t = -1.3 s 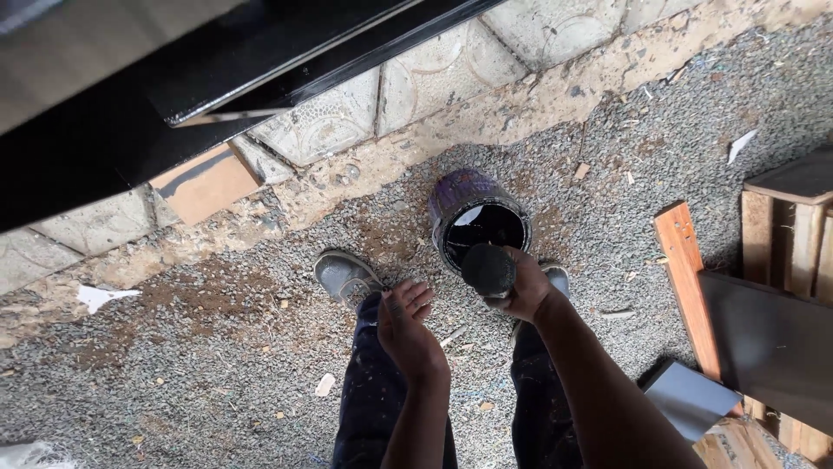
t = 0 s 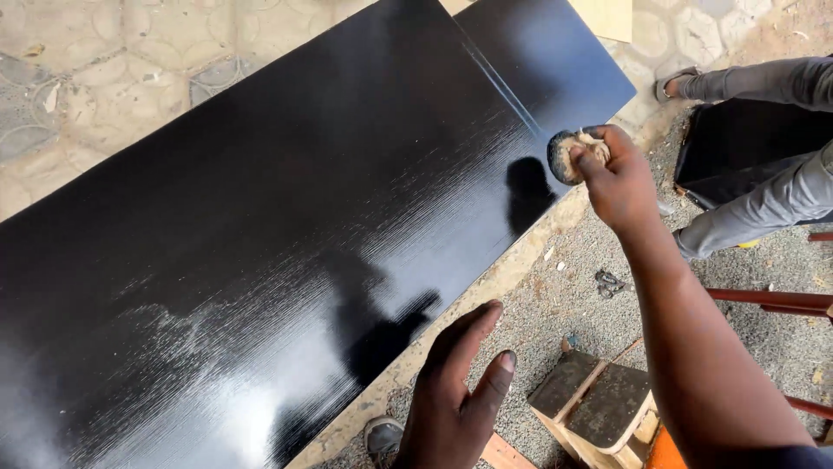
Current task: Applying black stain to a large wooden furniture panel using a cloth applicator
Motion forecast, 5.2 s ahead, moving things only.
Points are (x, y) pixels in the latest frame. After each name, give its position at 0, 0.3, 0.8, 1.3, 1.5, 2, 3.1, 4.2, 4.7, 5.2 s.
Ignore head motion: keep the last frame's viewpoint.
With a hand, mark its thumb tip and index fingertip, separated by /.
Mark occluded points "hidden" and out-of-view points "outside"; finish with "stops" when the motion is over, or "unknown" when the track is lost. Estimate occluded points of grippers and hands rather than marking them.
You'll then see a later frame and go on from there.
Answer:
stained cloth applicator pad: (574, 155) (547, 152) (384, 309) outside outside outside outside outside outside (313, 452)
purple can of black stain: outside outside outside outside outside outside outside outside (317, 465) (317, 465)
left hand: (503, 359)/(497, 308) (470, 367)/(463, 318) outside outside outside outside outside outside outside outside
right hand: (574, 153)/(579, 155) (549, 145)/(564, 152) (387, 305)/(397, 301) outside outside outside outside outside outside (324, 456)/(325, 460)

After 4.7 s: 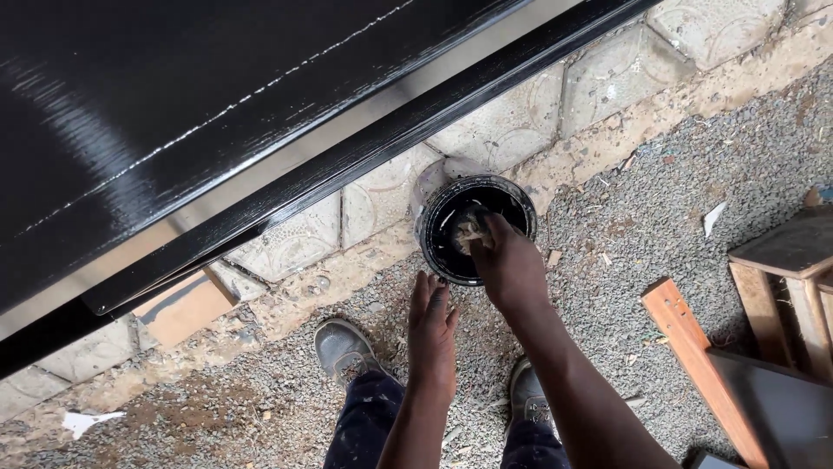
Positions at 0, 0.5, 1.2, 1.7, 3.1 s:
stained cloth applicator pad: (469, 231) (461, 215) (462, 227) (452, 237) (459, 252)
left hand: (442, 289)/(421, 269) (432, 283)/(419, 262) (410, 273)/(420, 267) (392, 277)/(417, 265) (375, 288)/(418, 267)
right hand: (475, 241)/(481, 218) (475, 223)/(474, 230) (476, 213)/(468, 215) (453, 234)/(451, 233) (473, 236)/(468, 244)

